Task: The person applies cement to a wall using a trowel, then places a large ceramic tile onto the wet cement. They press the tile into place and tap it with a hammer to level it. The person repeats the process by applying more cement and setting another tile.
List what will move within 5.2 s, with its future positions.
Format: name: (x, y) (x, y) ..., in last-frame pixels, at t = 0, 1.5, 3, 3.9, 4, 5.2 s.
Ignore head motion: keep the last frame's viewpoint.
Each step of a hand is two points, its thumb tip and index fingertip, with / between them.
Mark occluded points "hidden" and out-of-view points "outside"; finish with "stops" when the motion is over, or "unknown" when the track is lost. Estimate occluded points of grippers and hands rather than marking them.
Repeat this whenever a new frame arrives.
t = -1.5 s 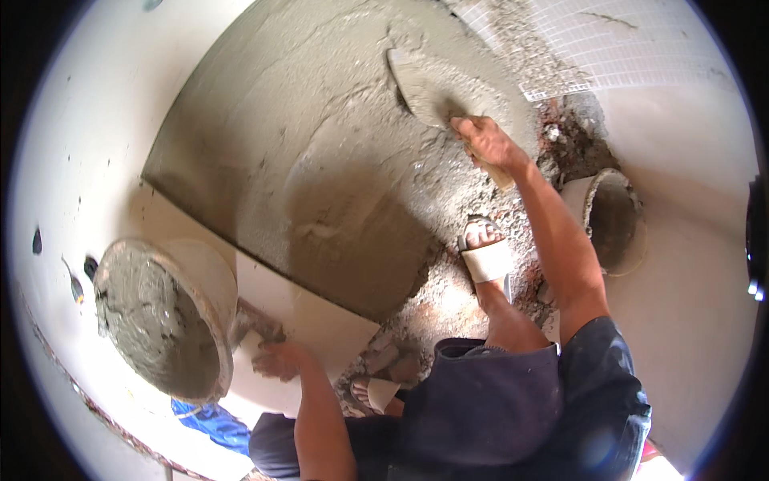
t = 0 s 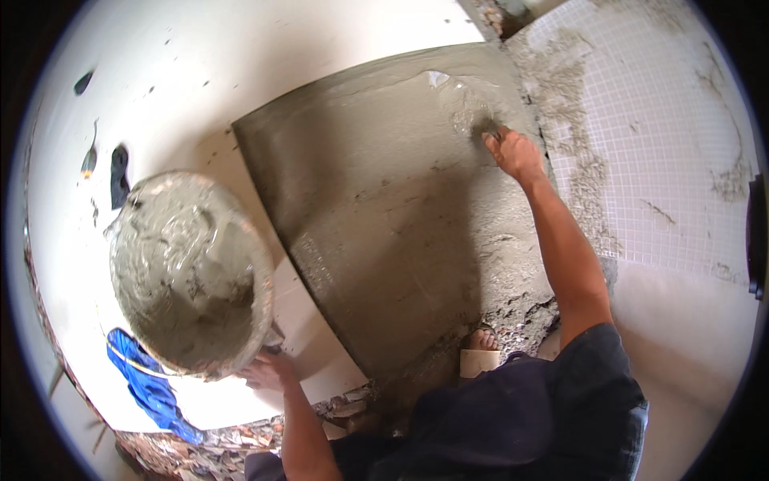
pointed trowel with wooden handle: (473, 113) (449, 324) (524, 290) hidden hidden (574, 390)
left hand: (257, 345)/(234, 354) (239, 337)/(217, 347) (238, 333)/(217, 344) (276, 335)/(250, 346) (276, 333)/(250, 343) (95, 355)/(94, 347)
right hand: (486, 136)/(498, 137) (474, 359)/(475, 359) (526, 318)/(517, 313) (576, 341)/(580, 336) (578, 340)/(582, 334) (681, 334)/(688, 327)

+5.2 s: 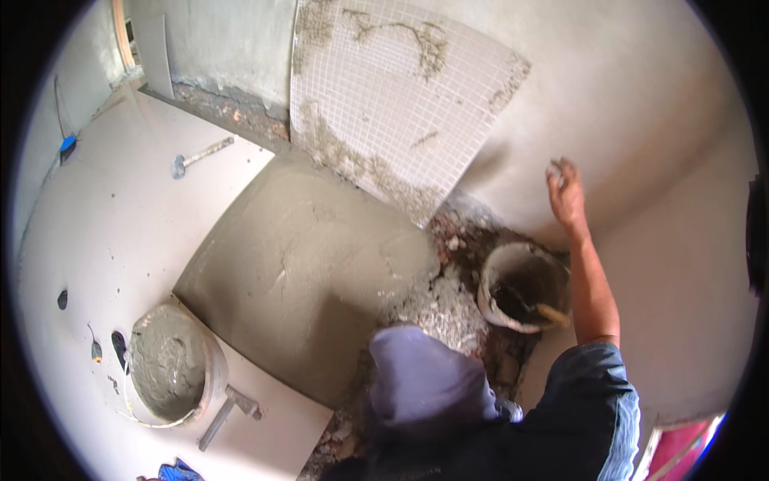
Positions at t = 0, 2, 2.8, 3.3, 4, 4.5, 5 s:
large square ceramic tile: (390, 102) (390, 102) (411, 110) (377, 98) (382, 135) (345, 122) (283, 252)
left hand: (142, 470)/(142, 471) (304, 55)/(297, 70) (474, 125)/(452, 118) (497, 78)/(463, 41) (411, 27)/(355, 45) (514, 102)/(428, 74) (306, 245)/(306, 249)
right hand: (551, 175)/(555, 163) (614, 193)/(613, 195) (544, 96)/(553, 111) (467, 54)/(476, 62) (522, 49)/(516, 85) (478, 172)/(471, 170) (424, 237)/(403, 236)

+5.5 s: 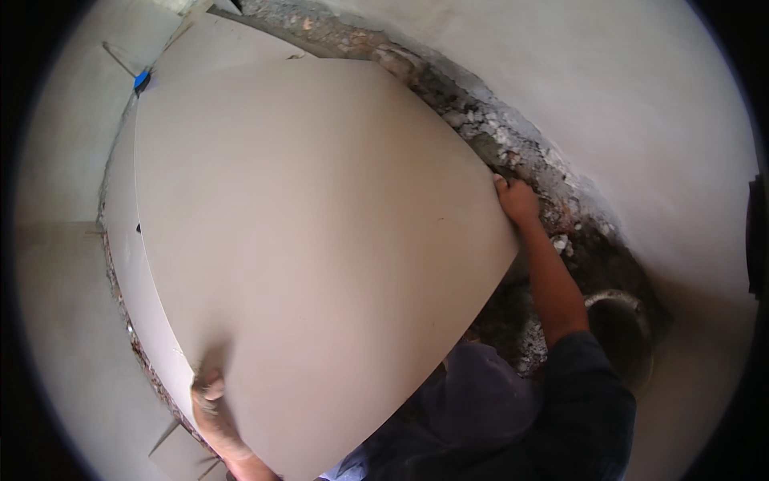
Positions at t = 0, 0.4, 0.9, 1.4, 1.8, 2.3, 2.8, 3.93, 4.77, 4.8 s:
large square ceramic tile: (318, 253) (321, 232) (326, 214) (372, 217) (367, 229) (355, 235) (353, 236) (344, 241) (301, 236) (298, 235)
left hand: (212, 388)/(216, 370) (190, 329)/(183, 309) (253, 359)/(268, 355) (321, 340)/(341, 344) (322, 346)/(339, 341) (315, 345)/(332, 341) (310, 347)/(334, 346) (313, 344)/(311, 345) (291, 230)/(264, 244) (289, 229)/(263, 245)
right hand: (499, 177)/(509, 190) (499, 155)/(511, 167) (539, 149)/(538, 164) (560, 153)/(566, 167) (535, 155)/(541, 171) (518, 151)/(519, 167) (511, 153)/(518, 169) (495, 164)/(514, 167) (361, 215)/(355, 187) (361, 217)/(355, 188)

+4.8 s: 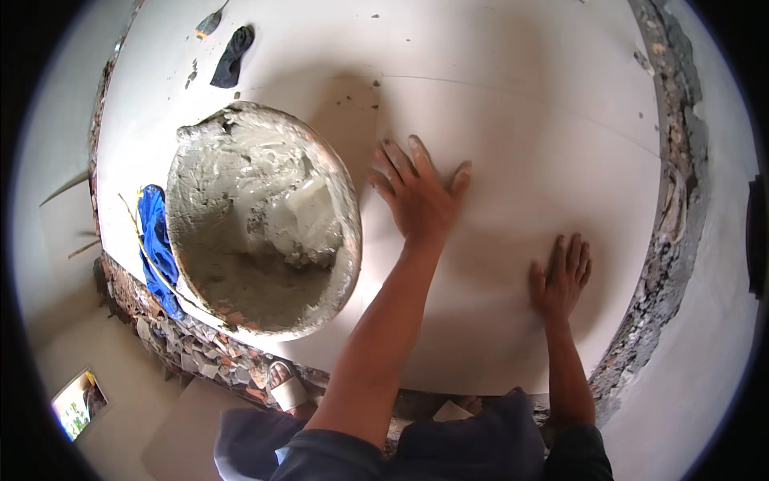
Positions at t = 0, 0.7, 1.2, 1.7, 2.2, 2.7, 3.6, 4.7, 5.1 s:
large square ceramic tile: (507, 243) (492, 256) stops
rubber mallet with wooden handle: (600, 13) (600, 13) (587, 4) (637, 192) (578, 218) (560, 189) (513, 160) (604, 227) (612, 217)
left hand: (465, 173)/(408, 142) (458, 167)/(391, 140) (443, 168)/(380, 141) (455, 164)/(389, 137) unknown
right hand: (537, 265)/(563, 238) (602, 55)/(624, 47) (598, 39)/(620, 39) (611, 230)/(612, 225) (556, 244)/(564, 240) (550, 222)/(558, 221) (532, 227)/(545, 233) (586, 277)/(585, 283) (597, 254)/(595, 263)

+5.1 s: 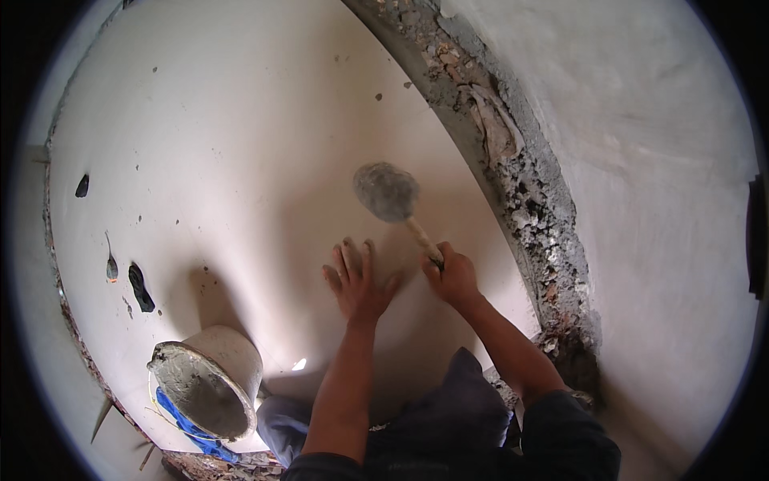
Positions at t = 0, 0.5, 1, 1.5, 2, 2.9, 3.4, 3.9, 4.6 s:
rubber mallet with wooden handle: (406, 219) (407, 216) (417, 273) (382, 259) (393, 345) (448, 242) (402, 242) (407, 255) (424, 332)
right hand: (423, 252)/(436, 254) (426, 252)/(440, 254) (441, 318)/(447, 316) (405, 305)/(418, 293) (424, 366)/(435, 355) (445, 285)/(455, 272) (425, 286)/(437, 279) (431, 294)/(440, 292) (449, 357)/(456, 347)

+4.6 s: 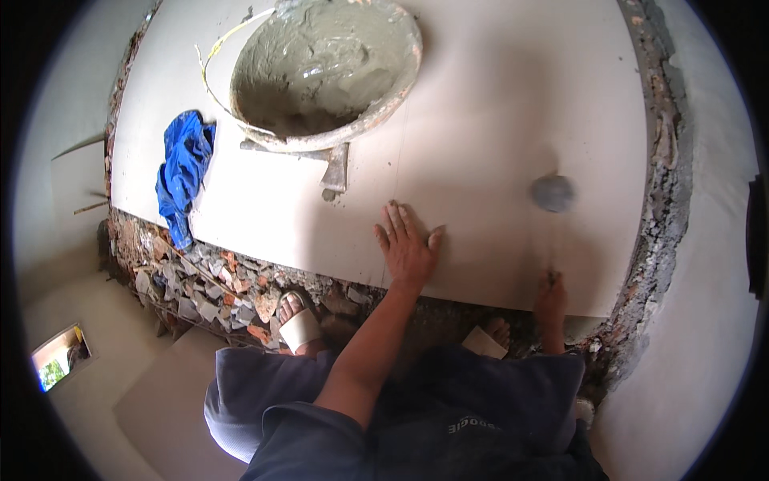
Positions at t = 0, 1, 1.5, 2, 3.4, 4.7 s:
pointed trowel with wooden handle: hidden (540, 447) (529, 434) (593, 426) (609, 378) (667, 234)
rubber mallet with wooden handle: (552, 228) (535, 158) (531, 171) stops
left hand: (437, 233)/(398, 209) (461, 189)/(455, 148) (451, 190)/(445, 155) (558, 174)/(561, 138) (573, 155)/(562, 118) (574, 154)/(564, 116)
right hand: (547, 274)/(552, 274) (521, 193)/(535, 192) (525, 441)/(523, 450) (569, 456)/(574, 450) (592, 414)/(606, 403) (655, 267)/(662, 251)

